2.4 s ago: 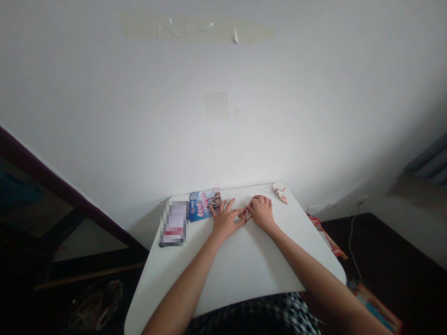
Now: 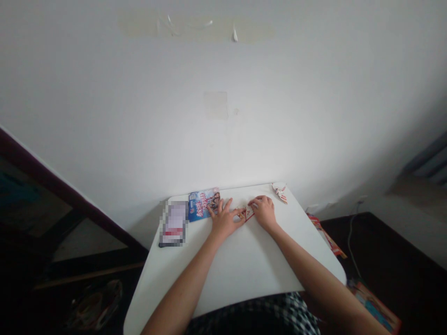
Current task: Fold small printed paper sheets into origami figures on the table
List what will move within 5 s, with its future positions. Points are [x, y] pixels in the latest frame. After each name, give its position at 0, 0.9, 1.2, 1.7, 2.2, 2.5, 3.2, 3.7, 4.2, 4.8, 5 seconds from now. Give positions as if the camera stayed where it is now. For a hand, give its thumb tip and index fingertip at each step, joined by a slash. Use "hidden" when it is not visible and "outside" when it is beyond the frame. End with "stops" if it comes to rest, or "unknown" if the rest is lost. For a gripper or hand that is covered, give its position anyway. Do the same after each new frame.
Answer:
right hand: [252, 206]/[249, 205] [250, 212]/[248, 205] [248, 213]/[248, 205] [247, 216]/[249, 205] [245, 220]/[249, 206] [246, 219]/[249, 206] [249, 214]/[249, 206] [245, 220]/[248, 206] [249, 215]/[249, 206] [249, 217]/[250, 206] [250, 213]/[250, 206]

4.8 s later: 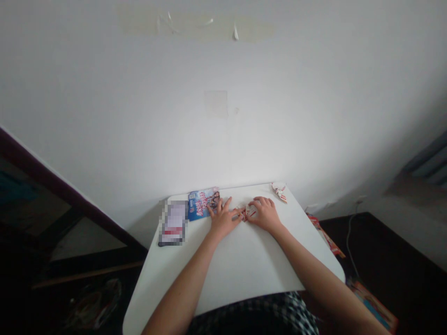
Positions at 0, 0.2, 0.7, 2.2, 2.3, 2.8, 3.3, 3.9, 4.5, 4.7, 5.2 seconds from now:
right hand: [248, 216]/[249, 205] [249, 212]/[249, 205] [252, 206]/[251, 205] [250, 208]/[250, 205] [249, 210]/[250, 205] [246, 216]/[249, 205] [245, 219]/[249, 205] [247, 216]/[250, 205] [247, 211]/[250, 206] [247, 210]/[250, 206] [249, 213]/[250, 209]

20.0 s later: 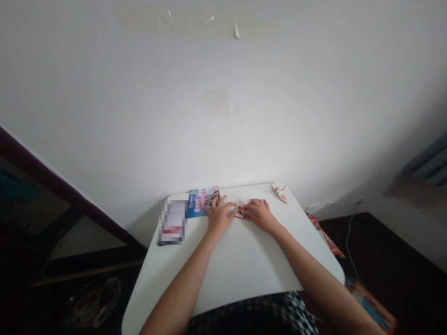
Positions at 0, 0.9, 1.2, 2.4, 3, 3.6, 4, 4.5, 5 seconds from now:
left hand: [236, 211]/[235, 206] [237, 209]/[235, 213] [237, 211]/[236, 213] [243, 219]/[236, 210] [240, 216]/[237, 209] [235, 208]/[236, 209] [234, 209]/[236, 208] [237, 210]/[237, 209] [239, 214]/[237, 214]

